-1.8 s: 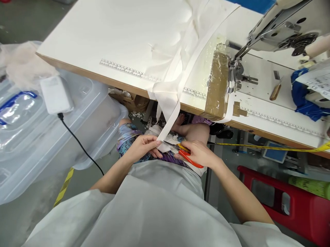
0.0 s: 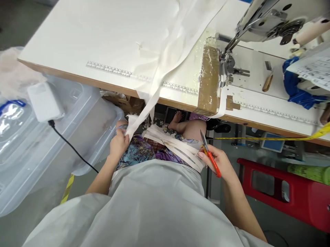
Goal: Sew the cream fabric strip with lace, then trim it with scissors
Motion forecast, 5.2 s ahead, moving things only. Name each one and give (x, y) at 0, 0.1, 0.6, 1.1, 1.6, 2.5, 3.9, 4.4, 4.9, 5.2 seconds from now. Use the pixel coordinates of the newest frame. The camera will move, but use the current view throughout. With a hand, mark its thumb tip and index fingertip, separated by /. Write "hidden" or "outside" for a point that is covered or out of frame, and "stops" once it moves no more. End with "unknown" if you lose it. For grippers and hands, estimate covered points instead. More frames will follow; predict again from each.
red and yellow handled scissors: (208, 154) (209, 153) (190, 153) (185, 151) (184, 150) (183, 150) (312, 183) outside (234, 178) (191, 161)
cream fabric strip with lace: (160, 72) (152, 75) (156, 76) (155, 78) (154, 79) (154, 79) (155, 96) (155, 99) (167, 83) (169, 88)
left hand: (133, 132)/(132, 132) (139, 140)/(139, 138) (170, 143)/(165, 149) (167, 140)/(163, 146) (167, 139)/(164, 146) (168, 141)/(165, 149) (157, 73)/(157, 62) (164, 67)/(163, 62) (167, 142)/(164, 140) (165, 145)/(161, 149)
right hand: (196, 152)/(202, 157) (196, 153)/(201, 157) (180, 156)/(192, 158) (175, 157)/(187, 156) (174, 154)/(189, 154) (174, 151)/(190, 152) (278, 167)/(275, 168) (303, 190)/(306, 198) (220, 174)/(225, 177) (182, 165)/(195, 165)

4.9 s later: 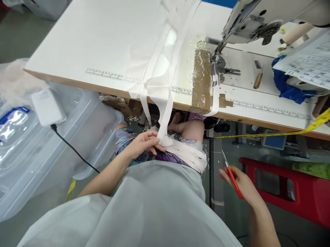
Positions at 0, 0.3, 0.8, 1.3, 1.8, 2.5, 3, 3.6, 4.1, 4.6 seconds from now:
red and yellow handled scissors: (231, 174) (187, 159) (181, 155) (179, 154) (178, 153) (175, 153) (189, 150) (187, 150) (206, 151) hidden
cream fabric strip with lace: (161, 86) (163, 90) (162, 91) (162, 90) (162, 91) (163, 91) (166, 84) (164, 91) (164, 74) hidden
left hand: (163, 141)/(161, 140) (161, 144)/(158, 148) (161, 143)/(158, 148) (160, 143)/(157, 148) (160, 144)/(157, 148) (161, 143)/(156, 149) (159, 141)/(160, 140) (161, 136)/(161, 139) (176, 123)/(177, 123) unknown
right hand: (218, 171)/(223, 175) (178, 163)/(192, 163) (169, 158)/(184, 156) (170, 154)/(186, 155) (172, 154)/(183, 154) (170, 152)/(182, 154) (178, 151)/(185, 155) (177, 151)/(185, 153) (193, 151)/(196, 152) unknown

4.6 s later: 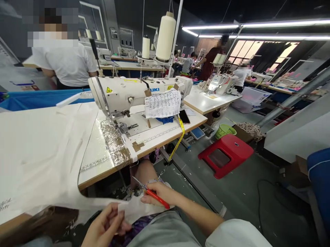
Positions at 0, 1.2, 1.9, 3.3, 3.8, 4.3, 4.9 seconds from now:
red and yellow handled scissors: hidden (138, 207) (136, 206) (172, 164) (194, 185) (134, 221) (131, 216)
cream fabric strip with lace: hidden (73, 173) (75, 173) (85, 176) (95, 179) (90, 173) (91, 172)

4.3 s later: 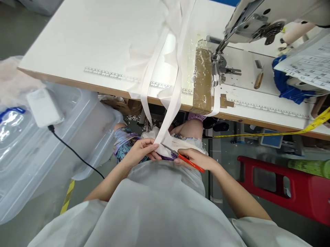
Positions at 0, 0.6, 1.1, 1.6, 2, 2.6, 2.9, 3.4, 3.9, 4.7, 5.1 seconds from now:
red and yellow handled scissors: (181, 157) (180, 152) (179, 152) (179, 151) (177, 151) (190, 149) (192, 150) (198, 152) (184, 153) (179, 151) (178, 151)
cream fabric strip with lace: (171, 93) (172, 93) (173, 92) (173, 93) (173, 94) (172, 92) (172, 90) (148, 87) stops
left hand: (161, 145)/(158, 148) (161, 142)/(159, 147) (163, 141)/(159, 147) (163, 141)/(159, 147) (163, 142)/(157, 149) (158, 139)/(157, 132) (169, 116)/(166, 113) (149, 146)/(152, 145) (164, 144)/(160, 148) (159, 140)/(157, 149) (160, 141)/(157, 149)
right hand: (173, 161)/(186, 160) (171, 153)/(186, 153) (172, 152)/(186, 152) (173, 152)/(186, 153) (171, 151)/(181, 153) (180, 149)/(191, 153) (181, 150)/(189, 153) (186, 152)/(192, 156) (175, 155)/(186, 157) (168, 155)/(184, 154) (170, 153)/(185, 154)

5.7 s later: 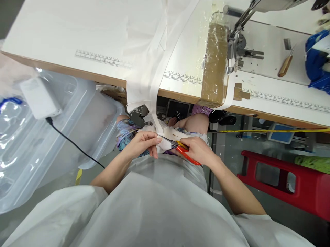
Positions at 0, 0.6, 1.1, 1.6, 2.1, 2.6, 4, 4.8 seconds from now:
red and yellow handled scissors: (180, 148) (187, 141) (313, 166) (282, 190) (191, 153) (184, 147) (194, 149) (191, 151)
cream fabric strip with lace: (148, 74) (153, 68) (153, 95) (168, 97) (175, 79) (174, 79) (174, 79) (143, 68)
left hand: (164, 138)/(159, 147) (171, 129)/(167, 126) (169, 56)/(162, 54) (156, 109)/(152, 105) (161, 137)/(159, 141) (162, 136)/(160, 141) (158, 123)/(153, 111) (169, 145)/(165, 146)
right hand: (171, 150)/(188, 150) (175, 140)/(181, 141) (278, 151)/(279, 150) (265, 180)/(265, 189) (181, 156)/(195, 157) (173, 151)/(189, 149) (183, 148)/(197, 150) (180, 154)/(192, 156)

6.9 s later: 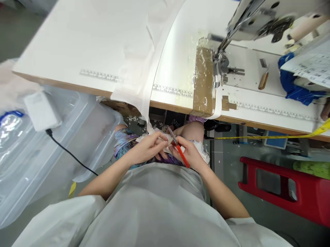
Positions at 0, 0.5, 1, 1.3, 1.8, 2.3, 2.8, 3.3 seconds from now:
red and yellow handled scissors: (178, 148) (280, 161) (227, 172) (185, 160) (180, 156) (180, 156) (177, 153) (190, 158)
cream fabric strip with lace: (141, 79) (142, 96) (159, 87) (160, 89) (161, 91) (161, 91) (162, 92) (161, 90)
left hand: (170, 138)/(166, 139) (159, 53)/(158, 60) (158, 142)/(156, 145) (161, 147)/(159, 150) (161, 145)/(159, 150) (162, 145)/(160, 150) (160, 145)/(158, 151) (155, 126)/(152, 116)
right hand: (171, 146)/(177, 149) (251, 157)/(248, 160) (208, 167)/(212, 172) (176, 165)/(190, 165) (170, 158)/(186, 157) (171, 156)/(188, 157) (170, 154)/(184, 155) (179, 159)/(193, 160)

